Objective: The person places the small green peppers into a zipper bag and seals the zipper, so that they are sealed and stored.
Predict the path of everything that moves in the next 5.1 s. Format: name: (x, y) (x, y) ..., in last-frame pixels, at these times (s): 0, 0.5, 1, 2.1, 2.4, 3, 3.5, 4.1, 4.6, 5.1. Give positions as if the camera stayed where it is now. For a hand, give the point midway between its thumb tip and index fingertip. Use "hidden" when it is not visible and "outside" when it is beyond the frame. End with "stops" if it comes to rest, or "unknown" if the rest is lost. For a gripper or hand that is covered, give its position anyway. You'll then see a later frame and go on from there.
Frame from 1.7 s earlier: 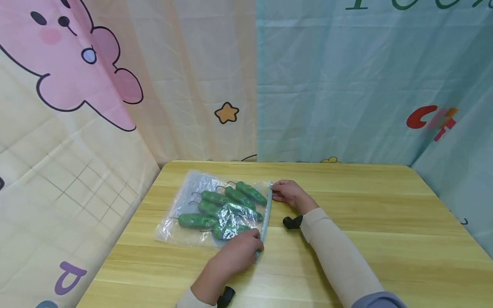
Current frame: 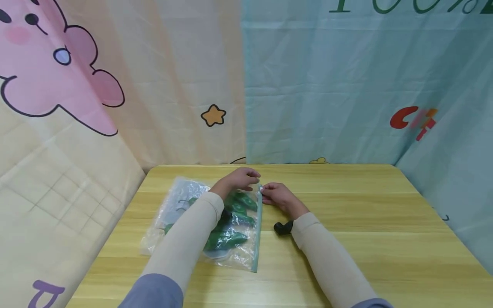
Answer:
right hand: (259, 192) (258, 192) (259, 193) (258, 193) (258, 193) (257, 194) (258, 197) (259, 201) (259, 203) (259, 206)

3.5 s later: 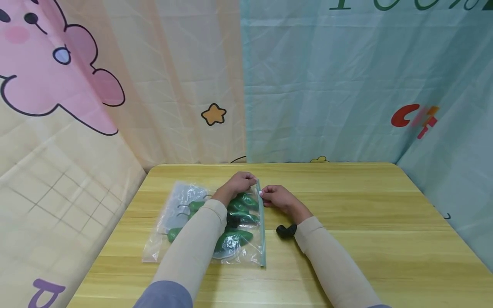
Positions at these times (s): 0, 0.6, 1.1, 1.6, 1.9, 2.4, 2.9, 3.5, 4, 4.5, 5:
right hand: (259, 196) (259, 200) (260, 202) (260, 205) (260, 206) (261, 208) (261, 209) (261, 212) (262, 213) (262, 215) (262, 218)

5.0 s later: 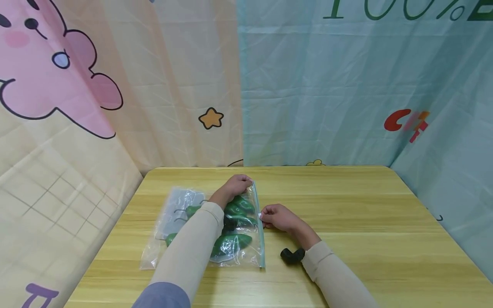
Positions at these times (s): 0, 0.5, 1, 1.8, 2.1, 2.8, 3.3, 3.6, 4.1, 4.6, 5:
right hand: (259, 220) (259, 221) (260, 224) (260, 229) (260, 231) (261, 235) (262, 238) (263, 240) (264, 243) (265, 246) (266, 249)

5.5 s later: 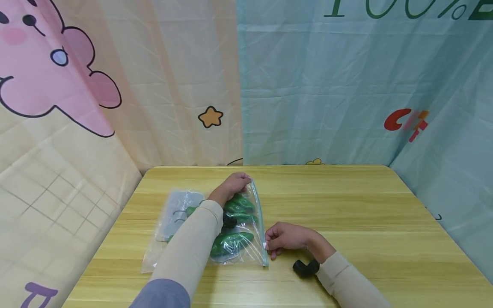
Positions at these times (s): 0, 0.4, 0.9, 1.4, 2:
right hand: (267, 251) (267, 251) (269, 256) (270, 261) (271, 265)

